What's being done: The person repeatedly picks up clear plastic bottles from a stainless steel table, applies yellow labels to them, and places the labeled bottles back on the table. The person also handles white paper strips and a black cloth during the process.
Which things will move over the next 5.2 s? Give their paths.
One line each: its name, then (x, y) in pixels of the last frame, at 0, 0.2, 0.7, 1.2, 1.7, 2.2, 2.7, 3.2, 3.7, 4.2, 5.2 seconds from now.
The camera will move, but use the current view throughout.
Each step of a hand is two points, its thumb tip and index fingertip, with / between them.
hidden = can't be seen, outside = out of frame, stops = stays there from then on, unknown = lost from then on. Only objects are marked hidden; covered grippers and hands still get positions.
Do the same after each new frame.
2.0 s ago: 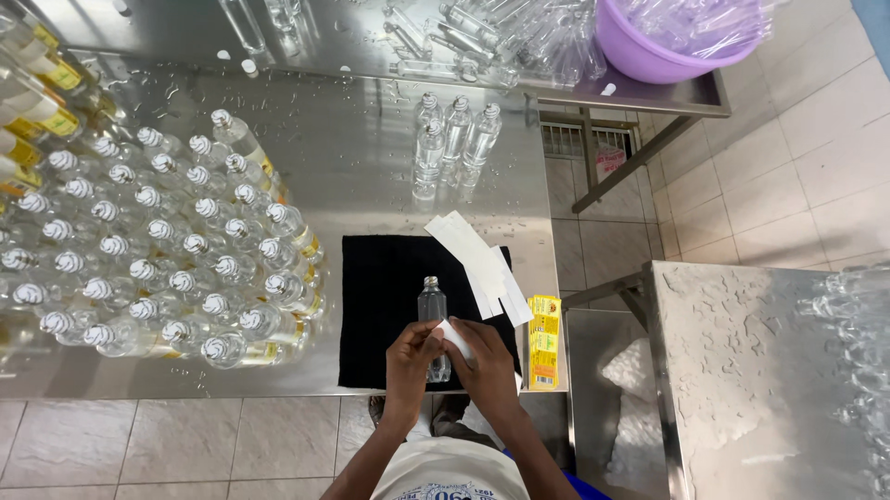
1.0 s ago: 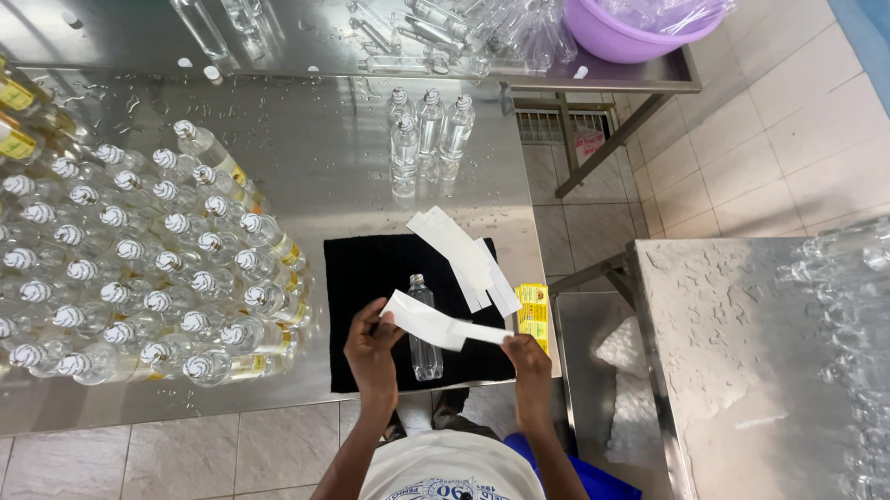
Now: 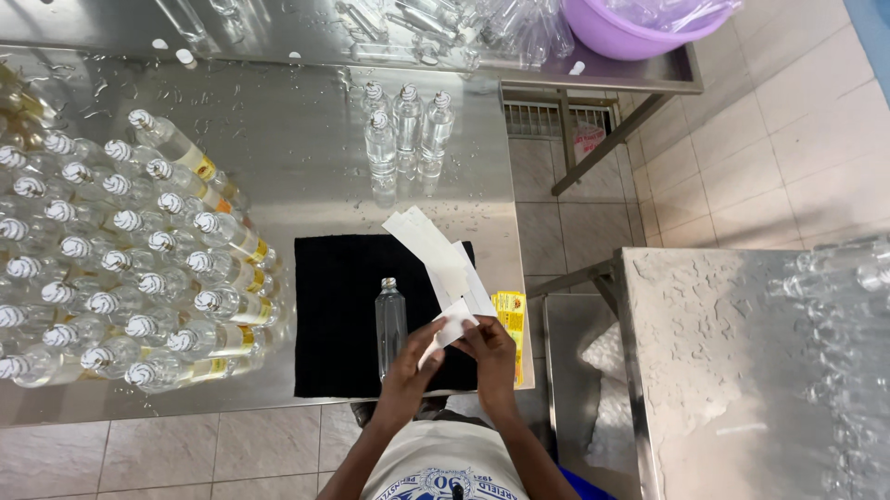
clear plastic bottle: (391, 329) (391, 329) (391, 329) (391, 329) (391, 329) (391, 329) (391, 329) (391, 329) (391, 329) (391, 329) (363, 326)
yellow bottle label: (452, 329) (459, 325) (499, 309) (535, 316) (304, 401) (189, 438) (312, 380) (383, 363) (382, 361) (382, 363) (371, 361)
white backing paper strip: (448, 329) (450, 330) (427, 290) (427, 255) stops
left hand: (441, 352)/(444, 321) (462, 338)/(460, 310) (407, 272)/(413, 278) (420, 253)/(408, 238) (327, 377)/(327, 363) (251, 392)/(258, 389) (321, 378)/(324, 370) (377, 360)/(377, 366) (375, 360)/(361, 354) (376, 364)/(357, 355) (365, 362)/(360, 344)
right hand: (466, 324)/(465, 320) (455, 330)/(455, 327) (510, 332)/(516, 329) (539, 328)/(542, 325) (343, 370)/(341, 362) (323, 417)/(315, 400) (379, 366)/(377, 364) (420, 355)/(422, 363) (409, 357)/(414, 359) (409, 361)/(411, 361) (366, 381)/(410, 344)

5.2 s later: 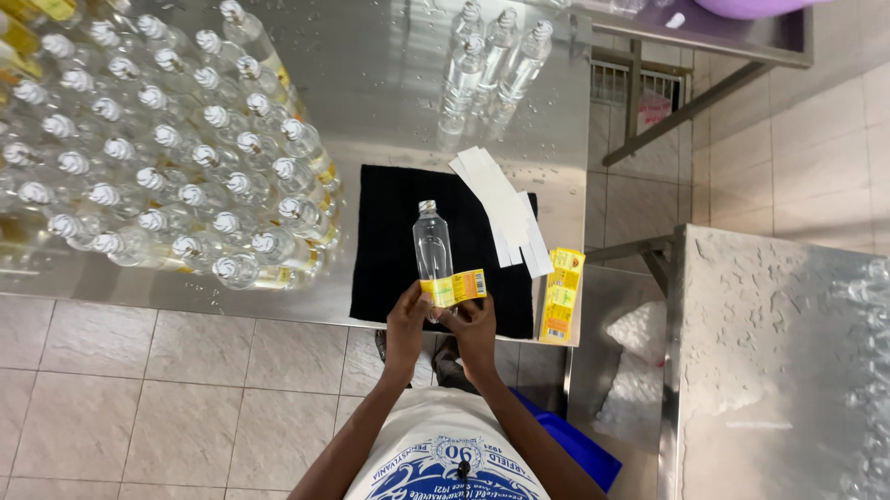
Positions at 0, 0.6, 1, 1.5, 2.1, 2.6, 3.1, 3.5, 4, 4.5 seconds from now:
clear plastic bottle: (434, 258) (374, 308) (274, 323) (211, 300) (181, 286) (188, 285) stops
clear plastic bottle: (526, 61) (526, 61) (526, 61) (525, 64) (461, 256) stops
yellow bottle label: (452, 289) (388, 324) (296, 319) hidden hidden hidden hidden (229, 292) stops
yellow bottle label: hidden hidden hidden hidden (562, 288) (564, 294) (569, 295) (529, 273) (513, 286) (499, 285)
left hand: (430, 293)/(424, 276) (415, 337)/(392, 288) (322, 327)/(289, 309) (251, 287)/(227, 305) (241, 290)/(186, 270) (232, 337)/(221, 334) (446, 288)/(433, 266) (514, 267)/(513, 266) (489, 274)/(495, 272) (485, 276)/(485, 264)
right hand: (430, 311)/(471, 284) (395, 350)/(413, 299) (412, 254)/(424, 219) (510, 89)/(540, 61) (446, 268)/(466, 250) (563, 288)/(573, 293) (578, 294)/(579, 297) (523, 301)/(527, 302) (495, 292)/(511, 268) (488, 293)/(497, 267)

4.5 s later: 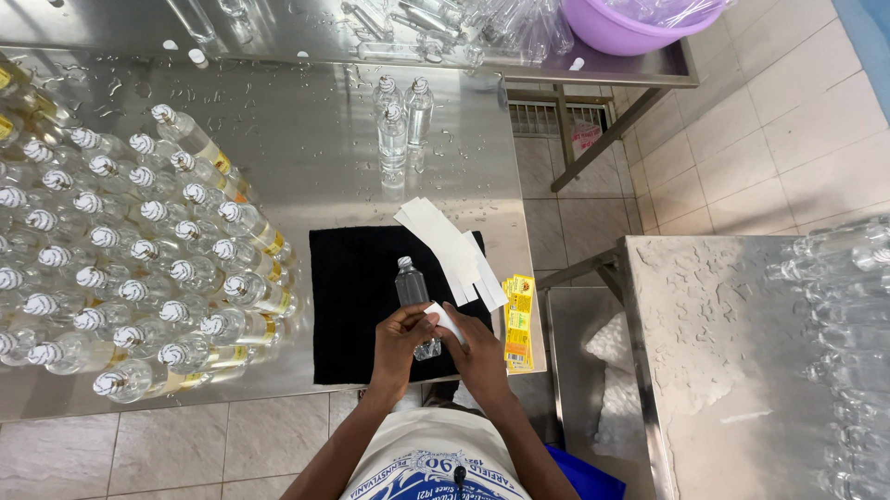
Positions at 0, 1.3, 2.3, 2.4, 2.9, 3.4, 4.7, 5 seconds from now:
yellow bottle label: (445, 322) (436, 310) (493, 328) (509, 303) (530, 295) (532, 289) (423, 323) (420, 330)
white backing paper strip: hidden hidden (478, 318) (478, 306) (509, 301) (441, 251) (441, 244) (441, 244)
left hand: (434, 316)/(434, 304) (426, 289)/(416, 263) (466, 287)/(483, 295) (455, 271)/(473, 280) (523, 275)/(535, 275) (417, 221)/(431, 215) (407, 332)/(410, 328) (403, 337)/(405, 344)
right hand: (439, 331)/(443, 305) (510, 317)/(496, 320) (503, 310)/(495, 302) (519, 308)/(513, 300) (530, 300)/(525, 292) (569, 325)/(567, 317) (451, 327)/(445, 331) (441, 327)/(447, 324)

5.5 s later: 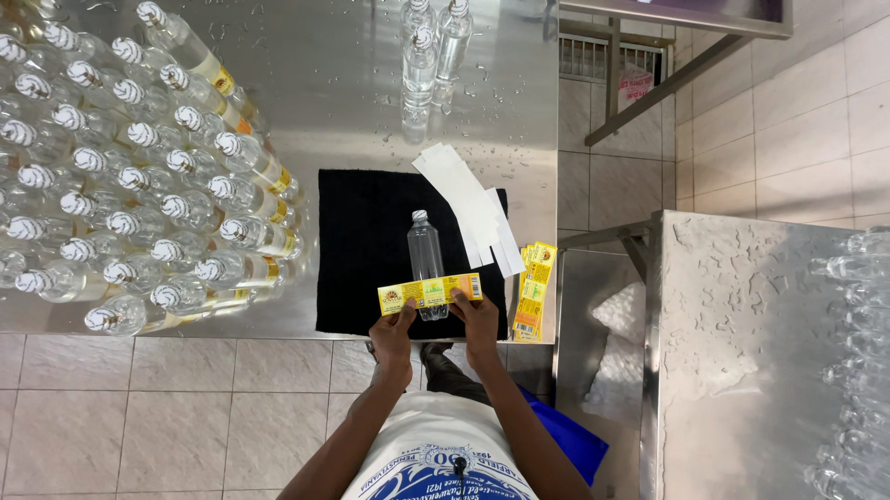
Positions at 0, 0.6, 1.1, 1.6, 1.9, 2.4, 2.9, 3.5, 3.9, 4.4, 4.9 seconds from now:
clear plastic bottle: (427, 265) (427, 265) (424, 265) (345, 306) (316, 329) (235, 324) (217, 295) (218, 276) stops
clear plastic bottle: (419, 67) (419, 67) (419, 67) (419, 67) (419, 67) (418, 73) (413, 171) (425, 294) (423, 275) (433, 276) (433, 277)
yellow bottle label: (431, 293) (431, 293) (442, 290) (382, 312) (346, 338) (264, 317) (253, 284) (252, 279) (251, 276) stops
left hand: (414, 299)/(416, 307) (418, 299)/(417, 303) (414, 303)/(400, 282) (392, 327)/(377, 291) (368, 345)/(348, 300) (268, 320)/(216, 329) (259, 282)/(211, 296) (261, 264)/(219, 296) (301, 296)/(234, 306) (438, 302)/(436, 279) (497, 284)/(493, 266)
right hand: (451, 290)/(457, 285) (451, 290)/(459, 284) (428, 307)/(457, 283) (391, 347)/(428, 301) (343, 368)/(344, 298) (401, 107)/(441, 80) (396, 188)/(420, 175) (415, 307)/(445, 296) (431, 282)/(451, 281) (539, 273)/(546, 274) (513, 300)/(512, 294)

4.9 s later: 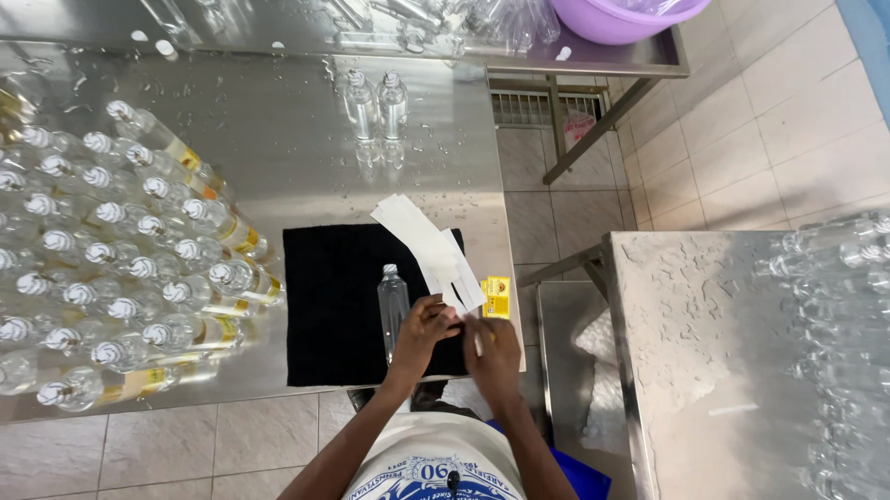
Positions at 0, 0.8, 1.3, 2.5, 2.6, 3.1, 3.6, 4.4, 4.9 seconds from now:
yellow bottle label: (466, 322) (413, 319) (413, 329) (446, 310) (453, 328) (488, 282) (534, 284) (397, 313) (396, 341)
white backing paper strip: hidden hidden hidden (444, 310) (442, 313) (434, 263) (422, 238) stops
left hand: (451, 312)/(448, 296) (402, 312)/(411, 305) (403, 315)/(415, 305) (435, 317)/(443, 291) (451, 322)/(449, 290) (414, 239)/(416, 241) (416, 219)/(386, 211) (377, 316)/(376, 310) (375, 345)/(374, 348)
right hand: (470, 326)/(468, 320) (411, 325)/(419, 302) (427, 322)/(432, 318) (451, 304)/(445, 302) (449, 305)/(443, 301) (519, 301)/(514, 297) (548, 301)/(543, 293) (417, 345)/(407, 340) (415, 339)/(418, 344)

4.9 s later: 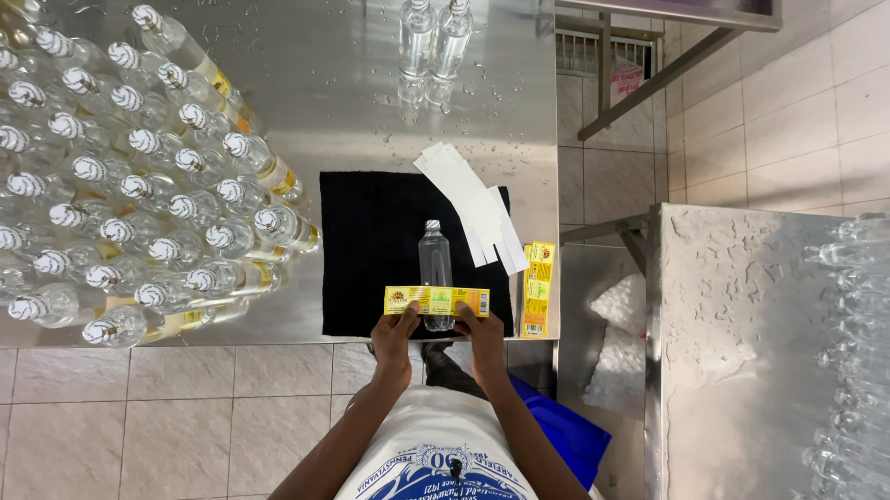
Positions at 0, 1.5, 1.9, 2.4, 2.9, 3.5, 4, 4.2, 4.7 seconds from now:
clear plastic bottle: (437, 275) (421, 269) (363, 301) (316, 315) (244, 325) (241, 313) stops
clear plastic bottle: (452, 39) (452, 39) (452, 39) (452, 39) (448, 41) (430, 258) (436, 258) stops
yellow bottle label: (437, 301) (446, 295) (403, 301) (349, 317) (269, 311) stops
left hand: (415, 303)/(412, 306) (420, 303)/(415, 284) (407, 303)/(389, 277) (368, 323)/(343, 290) (273, 320)/(258, 315) (326, 326)/(280, 330) (445, 308)/(450, 289) (450, 311)/(457, 290) (491, 302)/(493, 284)
right hand: (457, 302)/(457, 306) (428, 321)/(458, 292) (410, 335)/(449, 284) (392, 300)/(391, 253) (426, 63)/(465, 25) (419, 268)/(439, 254) (540, 276)/(549, 276) (549, 279)/(553, 277) (554, 280)/(558, 280)

